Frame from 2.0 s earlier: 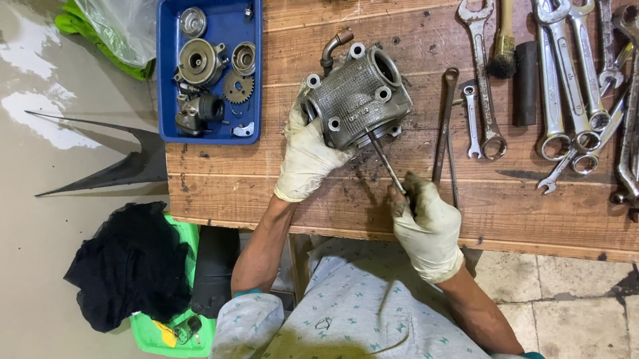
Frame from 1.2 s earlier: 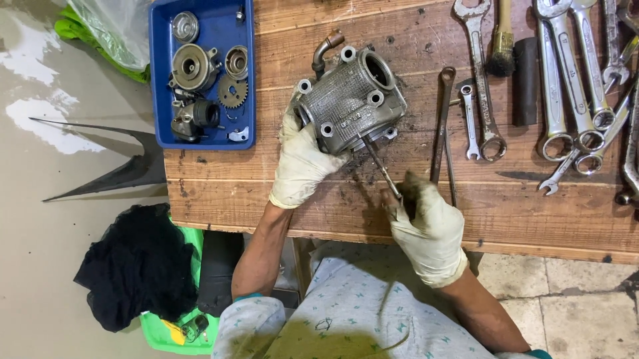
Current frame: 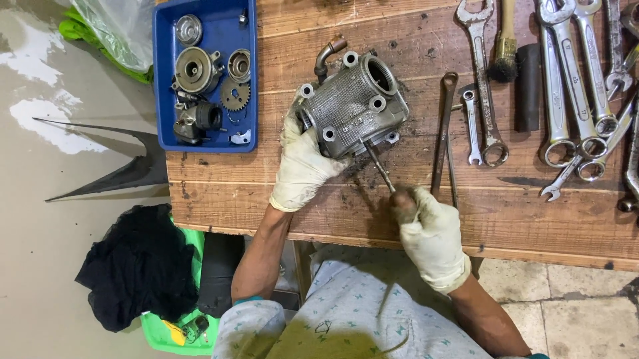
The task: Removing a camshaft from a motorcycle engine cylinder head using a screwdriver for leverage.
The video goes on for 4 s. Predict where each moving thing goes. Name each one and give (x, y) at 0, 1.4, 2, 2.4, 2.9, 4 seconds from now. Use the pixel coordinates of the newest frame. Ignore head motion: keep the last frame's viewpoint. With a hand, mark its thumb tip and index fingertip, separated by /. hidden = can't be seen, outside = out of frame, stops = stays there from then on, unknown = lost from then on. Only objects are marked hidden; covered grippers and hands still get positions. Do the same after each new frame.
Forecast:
long steel bolt-like rod: (381, 170) (381, 170) (382, 171) (383, 172) (380, 173) (353, 174)
left hand: (325, 159)/(310, 137) (323, 158)/(308, 135) (325, 159)/(310, 136) (348, 153)/(326, 118) (349, 158)/(326, 119) (336, 148)/(335, 78)
right hand: (402, 197)/(401, 199) (402, 194)/(397, 201) (390, 191)/(389, 191) (384, 192)/(392, 184) (388, 191)/(388, 190) (344, 205)/(353, 200)

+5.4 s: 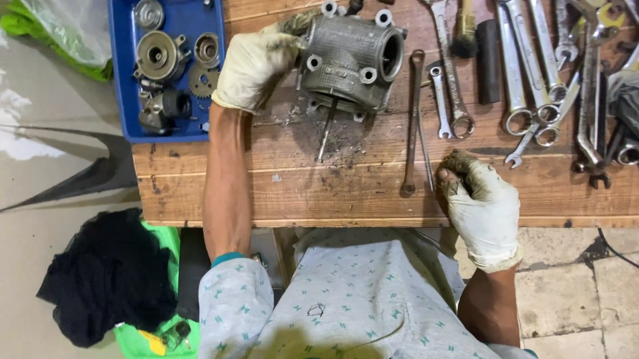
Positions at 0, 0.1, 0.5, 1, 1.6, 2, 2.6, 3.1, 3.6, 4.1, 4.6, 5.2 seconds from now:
long steel bolt-like rod: (326, 131) (326, 131) (327, 134) (326, 133) (320, 130) (322, 131) (321, 131) (321, 129) (319, 131) (312, 129) hidden hidden
small silver combination wrench: (440, 102) (440, 102) (440, 102) (440, 102) (440, 102) (440, 102) (435, 103) (435, 105) (427, 112) (443, 120) (296, 112) (301, 131)
left hand: (294, 60)/(299, 58) (280, 39)/(283, 38) (339, 155)/(329, 136) (333, 158)/(332, 147) (320, 151)/(318, 140) (324, 151)/(319, 139) (323, 152)/(316, 144) (324, 155)/(318, 143) (315, 149)/(315, 138) (306, 149)/(303, 135) (298, 119)/(284, 95) (300, 131)/(296, 116)
right hand: (448, 173)/(448, 163) (450, 172)/(449, 163) (434, 165)/(446, 155) (467, 157)/(476, 144) (444, 122)/(449, 113) (444, 120)/(451, 110) (445, 119)/(454, 107) (455, 120)/(466, 107) (450, 129)/(462, 116) (460, 143)/(464, 128) (298, 142)/(307, 124) (297, 148)/(301, 130)

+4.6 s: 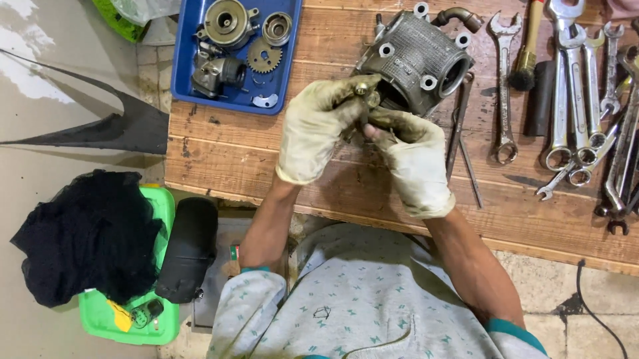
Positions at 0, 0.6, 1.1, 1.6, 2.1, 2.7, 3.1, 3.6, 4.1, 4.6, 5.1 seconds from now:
long steel bolt-like rod: hidden hidden (371, 102) (371, 115) stops
small silver combination wrench: (363, 100) (364, 118) (338, 122) (327, 138) (332, 144) (335, 144) (336, 145) (334, 147) stops
long dark ring wrench: (457, 132) (457, 132) (457, 132) (453, 136) (472, 143) (380, 161) (402, 130) (398, 147) (375, 162) stops
left hand: (368, 105)/(362, 80) (372, 116)/(374, 100) (343, 128)/(361, 118) (348, 128)/(341, 125) (345, 132)/(345, 131) (347, 133)/(349, 129) (344, 136)/(346, 133) stops
right hand: (358, 128)/(370, 113) (351, 135)/(360, 119) (472, 163)/(481, 143) (442, 188)/(463, 174) (478, 186)/(481, 183) (403, 177)/(398, 161) (414, 177)/(408, 157) (406, 182)/(401, 166) stops

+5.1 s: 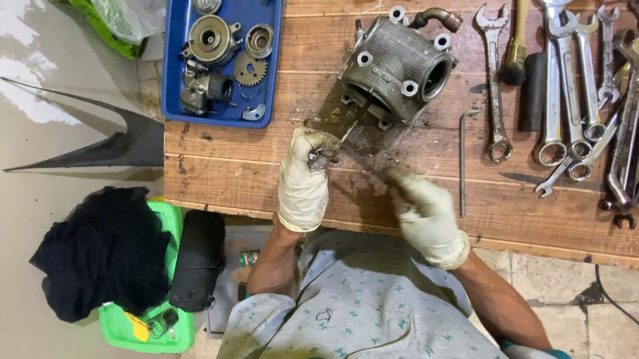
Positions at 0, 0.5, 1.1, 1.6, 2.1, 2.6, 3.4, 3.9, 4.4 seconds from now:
long dark ring wrench: (369, 168) (382, 163) (366, 151) (366, 151) (369, 169) (379, 167) (478, 141) (376, 170) (385, 154)
left hand: (328, 145)/(329, 140) (320, 146)/(322, 141) (320, 136)/(319, 135) (326, 131)/(325, 131) (333, 142)/(336, 141) stops
right hand: (396, 186)/(390, 170) (399, 182)/(393, 170) (396, 188)/(395, 175) (396, 188)/(395, 175) (393, 187)/(387, 174) (393, 183)/(389, 171) (494, 196)/(493, 181) (395, 186)/(390, 173) (409, 191)/(407, 177)

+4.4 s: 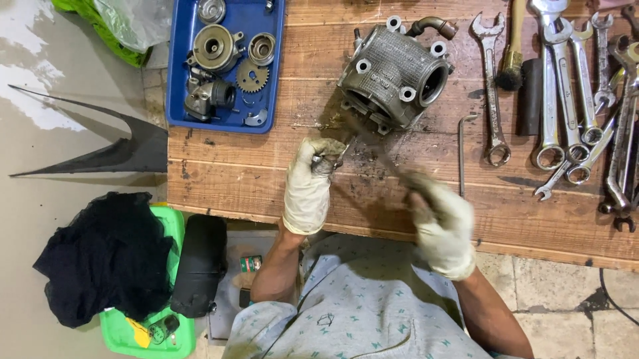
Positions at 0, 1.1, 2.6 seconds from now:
long steel bolt-like rod: (350, 140) (360, 147) (355, 184)
small silver combination wrench: (319, 163) (322, 168) (319, 176)
long dark ring wrench: (384, 158) (483, 134) (483, 134)
left hand: (332, 149)/(332, 145) (327, 159)/(324, 159) (337, 139)/(325, 120)
right hand: (408, 194)/(407, 180) (346, 154)/(352, 146) (346, 217)/(346, 199)

